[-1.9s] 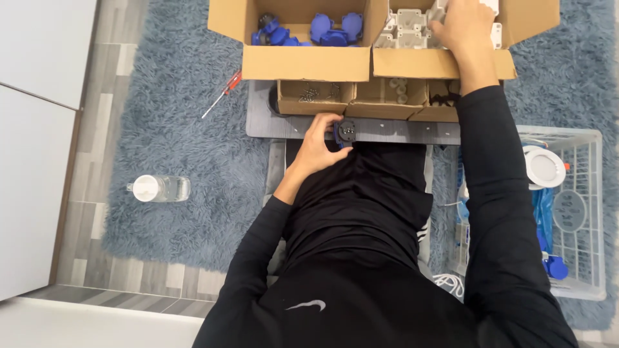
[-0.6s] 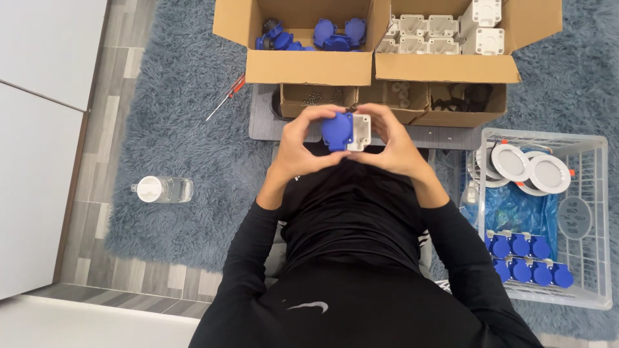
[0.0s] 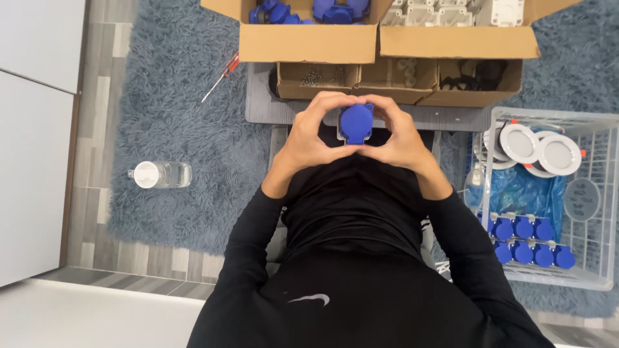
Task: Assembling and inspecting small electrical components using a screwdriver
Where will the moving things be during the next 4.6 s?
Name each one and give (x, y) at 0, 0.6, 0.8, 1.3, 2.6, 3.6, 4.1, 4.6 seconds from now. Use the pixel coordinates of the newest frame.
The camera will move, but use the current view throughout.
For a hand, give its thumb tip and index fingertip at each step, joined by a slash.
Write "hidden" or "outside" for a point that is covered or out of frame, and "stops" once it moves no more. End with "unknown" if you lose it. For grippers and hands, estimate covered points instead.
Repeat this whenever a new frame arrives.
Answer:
blue socket cover: (356, 123) (356, 123) (346, 129) (325, 130) (325, 125) (317, 117) stops
white socket housing: (343, 135) (370, 121) (357, 115) (335, 110) (337, 105) (339, 112) (340, 109) (338, 114)
small white round plug: hidden hidden hidden hidden hidden hidden (378, 101) (366, 114)
left hand: (364, 146)/(352, 101) (366, 152)/(358, 107) (352, 130)/(351, 95) (337, 126)/(333, 98) (333, 127)/(331, 87) (322, 111)/(333, 90) (323, 113)/(333, 91) (326, 113)/(330, 94)
right hand: (351, 150)/(363, 97) (358, 145)/(368, 95) (349, 143)/(357, 98) (375, 103)/(383, 77) (364, 89)/(361, 85) (386, 84)/(386, 73) (372, 110)/(373, 96) (363, 124)/(366, 110)

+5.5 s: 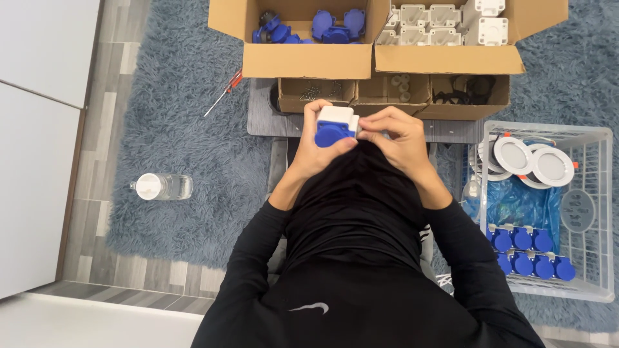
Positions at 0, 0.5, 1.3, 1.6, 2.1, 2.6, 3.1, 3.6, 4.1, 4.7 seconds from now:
blue socket cover: (333, 134) (351, 148) (349, 134) (351, 135) (363, 130) (370, 128) (355, 128) stops
white socket housing: (339, 117) (346, 127) (339, 141) (342, 142) (353, 137) (361, 137) (351, 140) stops
orange-handled screwdriver: (222, 92) (222, 92) (222, 92) (222, 92) (222, 92) (236, 90) (233, 88) (157, 61) (365, 155) (411, 89)
left hand: (358, 144)/(331, 104) (370, 157)/(335, 112) (212, 85)/(214, 74) (195, 103)/(192, 103) (227, 126)/(214, 118) (238, 128)/(223, 118) (239, 114)/(241, 120) (186, 108)/(206, 126) (326, 167)/(307, 174) (322, 142)/(311, 120)
right hand: (358, 133)/(361, 126) (366, 120)/(363, 130) (357, 153)/(363, 122) (357, 152)/(365, 124) (366, 148)/(379, 119) (373, 147)/(391, 121) (378, 143)/(397, 116) (410, 120)/(414, 101) (391, 140)/(402, 107) (451, 85)/(483, 77)

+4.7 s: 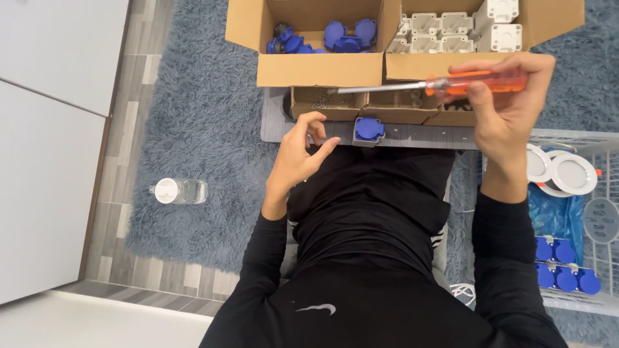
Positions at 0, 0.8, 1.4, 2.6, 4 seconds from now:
orange-handled screwdriver: (426, 87) (376, 89) (411, 74) (427, 79) (443, 75)
small metal screw: hidden hidden (328, 88) (329, 99) (353, 120)
left hand: (336, 142)/(325, 120) (330, 137)/(331, 130) (331, 109)/(323, 83) (327, 106)/(329, 96) (351, 127)/(353, 109)
right hand: (466, 80)/(499, 70) (385, 85)/(397, 60) (453, 61)/(480, 46) (482, 62)/(506, 44) (473, 52)/(534, 1)

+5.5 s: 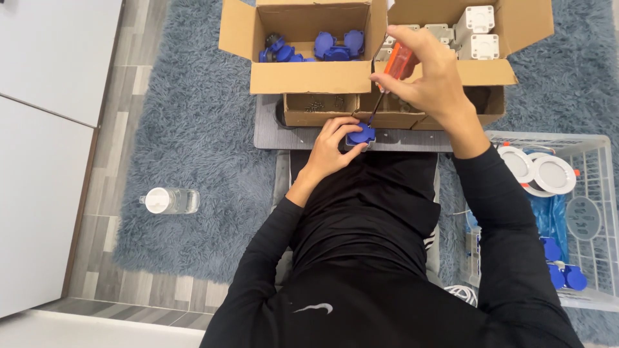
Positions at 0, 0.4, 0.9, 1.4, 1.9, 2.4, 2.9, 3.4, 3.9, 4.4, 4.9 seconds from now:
right hand: (374, 76)/(390, 30) (389, 87)/(381, 35) (372, 75)/(378, 35) (376, 85)/(373, 40) (392, 87)/(371, 48) (364, 75)/(376, 37) (380, 90)/(370, 47) (389, 86)/(365, 41) (362, 76)/(373, 39) (381, 91)/(367, 44) (383, 91)/(364, 46)

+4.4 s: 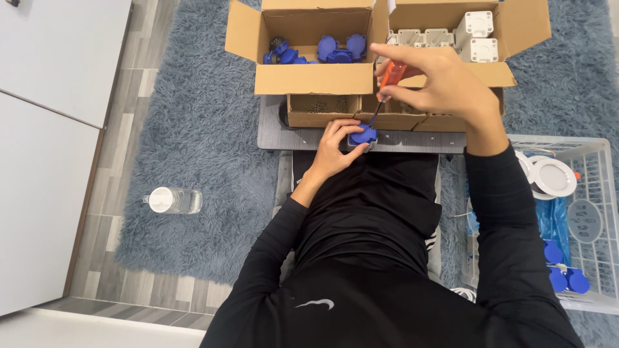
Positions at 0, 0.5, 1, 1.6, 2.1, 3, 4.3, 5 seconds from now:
orange-handled screwdriver: (382, 95) (382, 94) (382, 95) (380, 99) (378, 93) (353, 94) (383, 92) (400, 85)
left hand: (366, 146)/(362, 130) (365, 146)/(362, 130) (365, 146)/(362, 130) (365, 146)/(361, 130) (365, 146)/(362, 131) (369, 153)/(363, 130) (320, 108)/(319, 96) (315, 105)/(315, 101)
right hand: (385, 93)/(371, 48) (386, 94)/(368, 50) (369, 84)/(371, 56) (386, 100)/(366, 55) (371, 83)/(377, 49) (360, 100)/(367, 82) (409, 89)/(434, 74) (433, 78)/(461, 65)

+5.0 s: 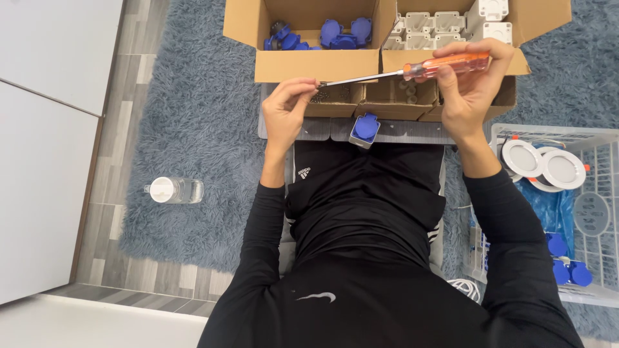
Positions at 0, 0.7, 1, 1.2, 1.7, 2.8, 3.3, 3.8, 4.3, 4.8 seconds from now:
orange-handled screwdriver: (404, 72) (404, 75) (402, 74) (414, 70) (426, 73) (393, 83) stops
small metal screw: (321, 84) (316, 87) (314, 91) (325, 96) (377, 114) hidden hidden hidden hidden hidden
left hand: (314, 92)/(315, 88) (313, 94)/(306, 90) (313, 97)/(305, 96) (325, 104)/(316, 102) (364, 134)/(361, 113) (367, 145)/(367, 118) stops
right hand: (440, 66)/(471, 51) (438, 71)/(473, 58) (437, 71)/(470, 54) (452, 57)/(488, 25) (444, 49)/(469, 12) (389, 76)/(396, 35) (408, 81)/(389, 38) (378, 70)/(388, 32) (396, 86)/(385, 36) (404, 86)/(379, 37)

